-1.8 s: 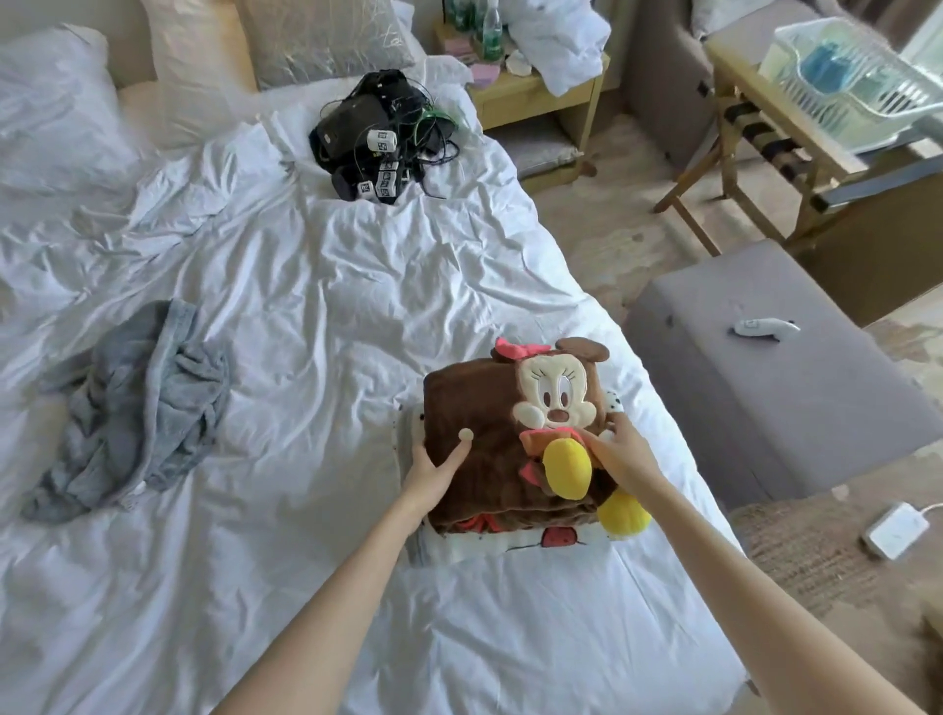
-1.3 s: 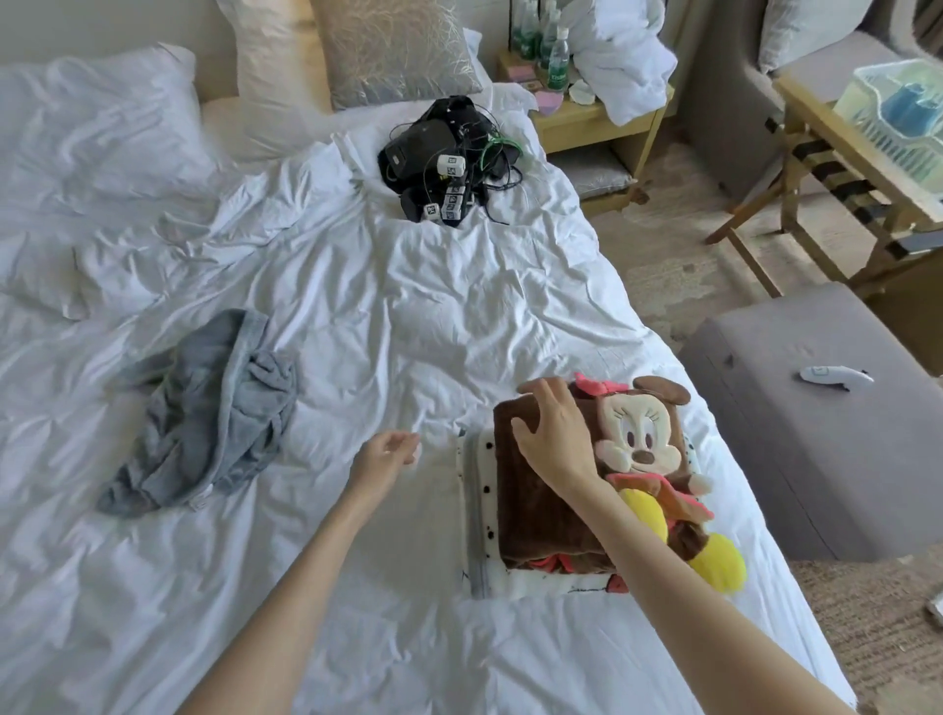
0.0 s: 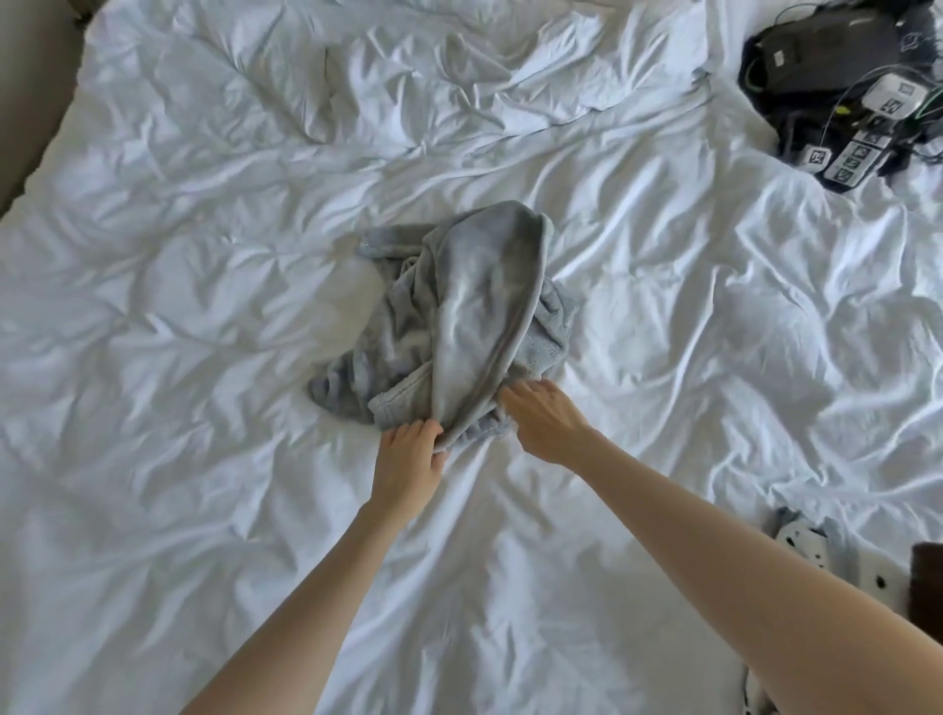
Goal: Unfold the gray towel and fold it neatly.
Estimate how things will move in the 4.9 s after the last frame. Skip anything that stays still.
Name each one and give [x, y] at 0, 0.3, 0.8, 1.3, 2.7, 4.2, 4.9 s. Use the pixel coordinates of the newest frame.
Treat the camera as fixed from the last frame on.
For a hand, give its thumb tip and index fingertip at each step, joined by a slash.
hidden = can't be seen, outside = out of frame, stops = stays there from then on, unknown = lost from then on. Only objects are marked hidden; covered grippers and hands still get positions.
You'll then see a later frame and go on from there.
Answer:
gray fleece towel: [454, 327] [451, 321] [502, 390] [861, 384] hidden hidden hidden
left hand: [446, 448]/[440, 444] [456, 437]/[454, 438] [414, 328]/[413, 346] unknown
right hand: [528, 414]/[506, 398] [487, 405]/[466, 392] [613, 491]/[646, 468] unknown

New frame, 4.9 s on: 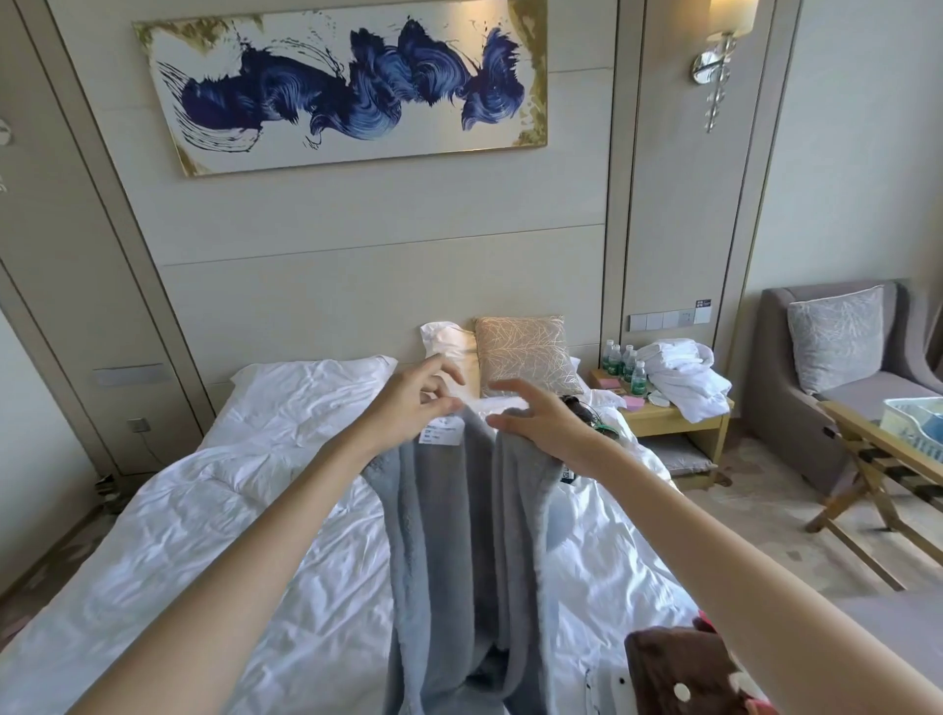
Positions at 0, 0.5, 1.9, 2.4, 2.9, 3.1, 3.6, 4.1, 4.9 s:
gray fleece towel: [469, 568] [506, 561] [498, 574] [472, 538] [452, 546] [461, 555] [443, 560] [464, 533] [501, 583]
left hand: [459, 403]/[458, 387] [450, 436]/[429, 440] [476, 422]/[488, 409] [409, 367]/[433, 363] [332, 375]/[347, 363] [316, 408]/[328, 401] [302, 420]/[314, 411] [298, 415]/[306, 403] [502, 419]/[485, 413]
right hand: [487, 422]/[486, 393] [515, 432]/[532, 438] [494, 424]/[496, 417] [514, 496]/[543, 487] [561, 529]/[592, 512] [583, 497]/[603, 499] [616, 522]/[635, 521] [625, 449]/[616, 459] [508, 427]/[522, 416]

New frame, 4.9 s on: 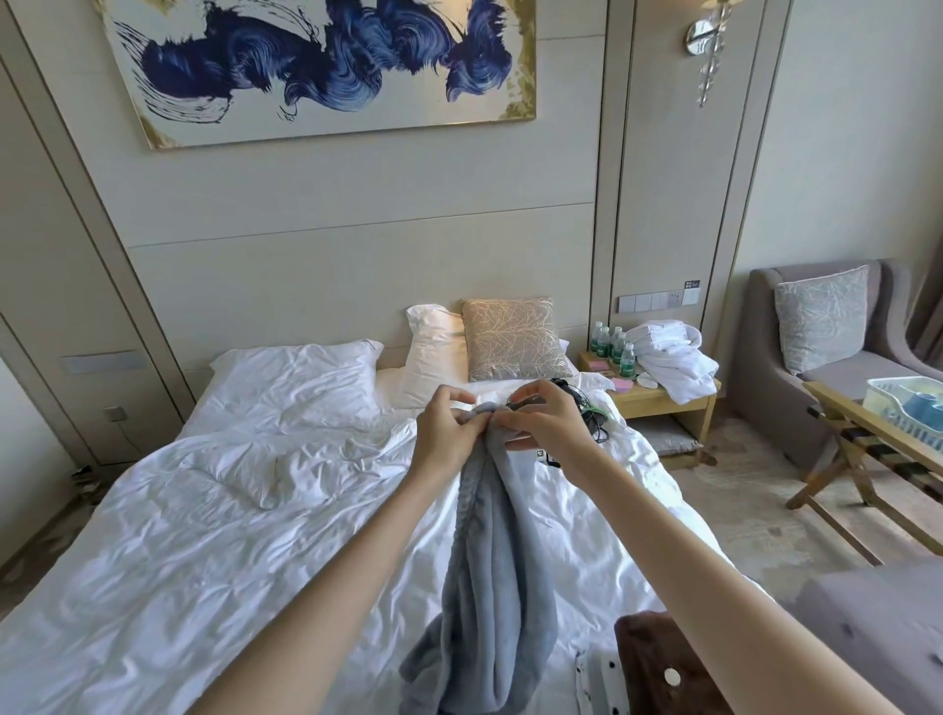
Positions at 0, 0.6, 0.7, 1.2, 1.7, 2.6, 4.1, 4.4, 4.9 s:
gray fleece towel: [491, 582] [475, 550] [471, 531] [482, 507] [494, 536] [466, 368] [502, 711] [502, 711] [501, 661]
left hand: [491, 409]/[472, 403] [450, 394]/[447, 370] [433, 371]/[434, 357] [371, 345]/[371, 330] [393, 382]/[395, 370] [388, 334]/[401, 317] outside [459, 611]/[462, 605] [480, 557]/[475, 560]
right hand: [497, 418]/[513, 406] [523, 443]/[522, 422] [522, 441]/[540, 431] [528, 347]/[533, 342] [555, 361]/[540, 368] [530, 328]/[552, 313] outside [527, 604]/[521, 598] [521, 556]/[526, 537]

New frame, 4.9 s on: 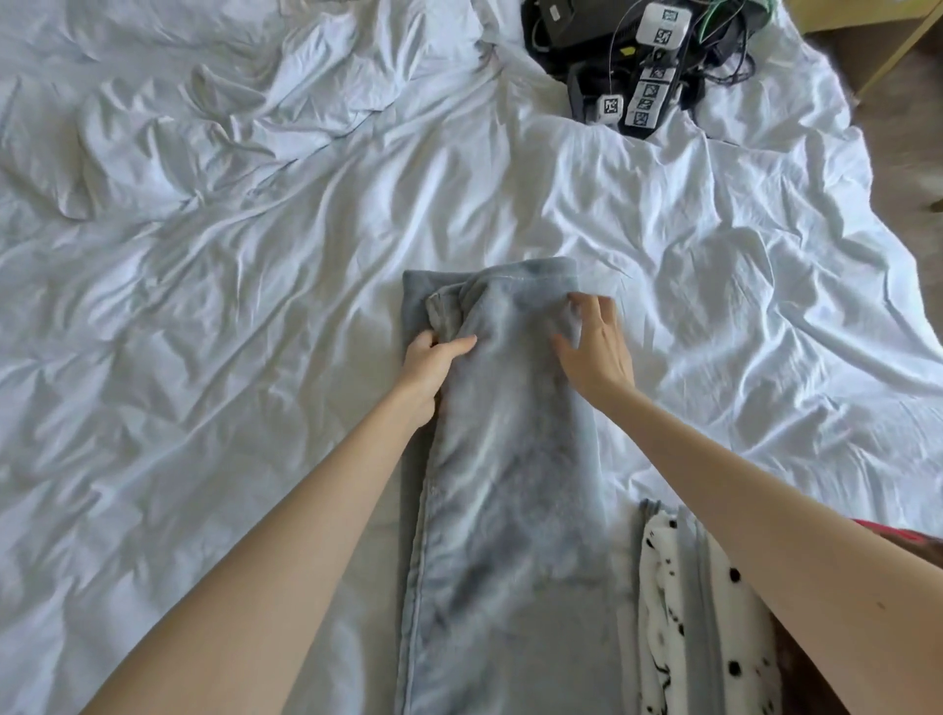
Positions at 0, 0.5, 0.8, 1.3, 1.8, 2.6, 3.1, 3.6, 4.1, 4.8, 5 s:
gray fleece towel: [508, 494] [505, 470] [507, 465] [508, 461] [500, 461] [504, 454] [511, 591] [505, 658] [507, 652] [508, 631] [504, 584]
left hand: [476, 338]/[468, 337] [444, 310]/[433, 268] [490, 291]/[477, 280] [441, 285]/[443, 277] [414, 282]/[391, 279] [427, 266]/[421, 261] [402, 515]/[415, 492] [415, 554]/[400, 556] [444, 622]/[403, 593] outside [412, 617]/[395, 616]
right hand: [559, 335]/[572, 297] [528, 279]/[520, 269] [563, 271]/[550, 263] [541, 280]/[535, 263] [548, 282]/[553, 276] [576, 250]/[574, 226] [618, 487]/[589, 463] [583, 566]/[600, 569] [584, 652]/[613, 630] outside [623, 631]/[645, 619]

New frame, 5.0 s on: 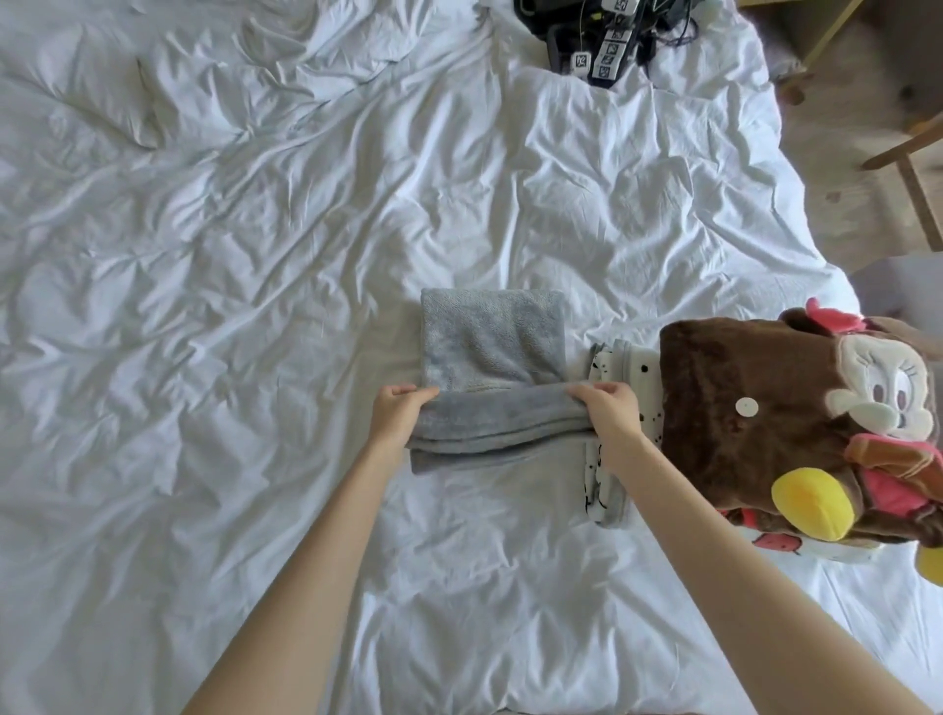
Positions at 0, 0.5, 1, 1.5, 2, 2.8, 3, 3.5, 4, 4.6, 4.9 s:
gray fleece towel: [495, 383] [498, 364] [499, 363] [538, 304] [686, 244] [902, 419] [895, 424] [890, 435] stops
left hand: [437, 386]/[425, 392] [448, 346]/[417, 328] [438, 313]/[418, 326] [453, 252]/[485, 304] [670, 261]/[678, 277] [852, 431]/[773, 396] [853, 445]/[759, 390] [846, 384]/[833, 332] [764, 421]/[764, 375] [739, 379]/[667, 343] [672, 413]/[605, 427]
right hand: [568, 384]/[584, 388] [546, 340]/[576, 333] [543, 317]/[559, 330] [530, 272]/[536, 256] [750, 320]/[737, 271] outside outside [891, 394]/[915, 339] [804, 431]/[828, 381] outside [871, 465]/[846, 479]

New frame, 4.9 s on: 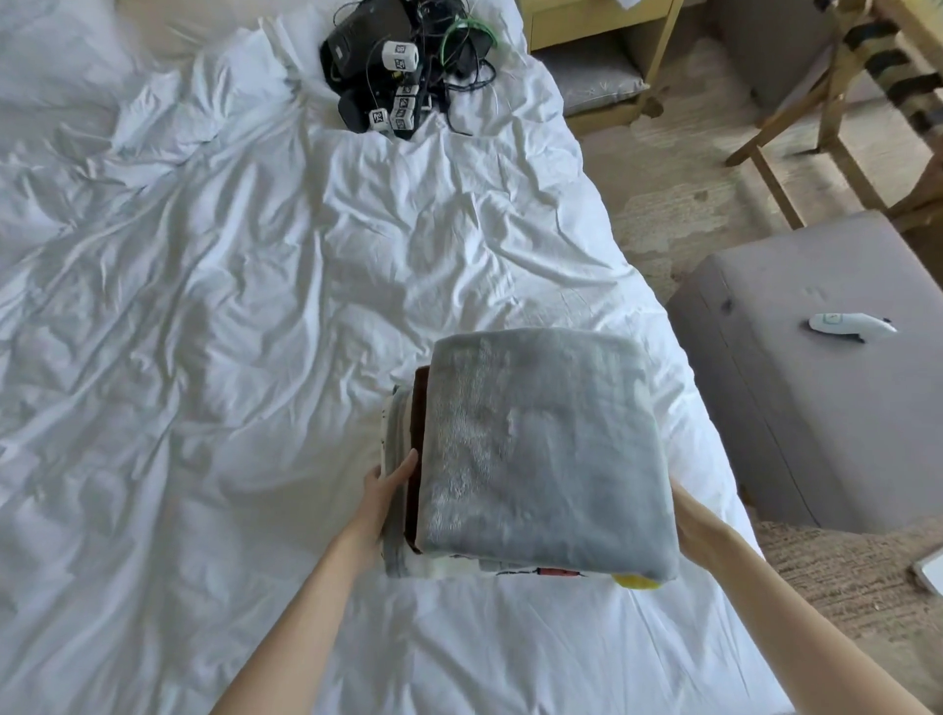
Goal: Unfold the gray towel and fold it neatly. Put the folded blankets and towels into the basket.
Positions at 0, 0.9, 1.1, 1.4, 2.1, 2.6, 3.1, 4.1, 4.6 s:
brown Minnie Mouse blanket: [417, 450] [392, 423] [381, 379] [375, 460] hidden hidden hidden hidden hidden
gray fleece towel: [545, 451] [552, 438] [585, 434] [737, 526] hidden hidden hidden hidden hidden
white patterned blanket with gray trim: [449, 566] [375, 416] [344, 402] [261, 628] hidden hidden hidden hidden hidden
left hand: [422, 449]/[400, 467] [403, 432]/[406, 417] [406, 400]/[398, 367] [425, 397]/[434, 429] outside unknown
right hand: [627, 472]/[620, 487] [728, 442]/[649, 439] [806, 469]/[711, 459] outside unknown

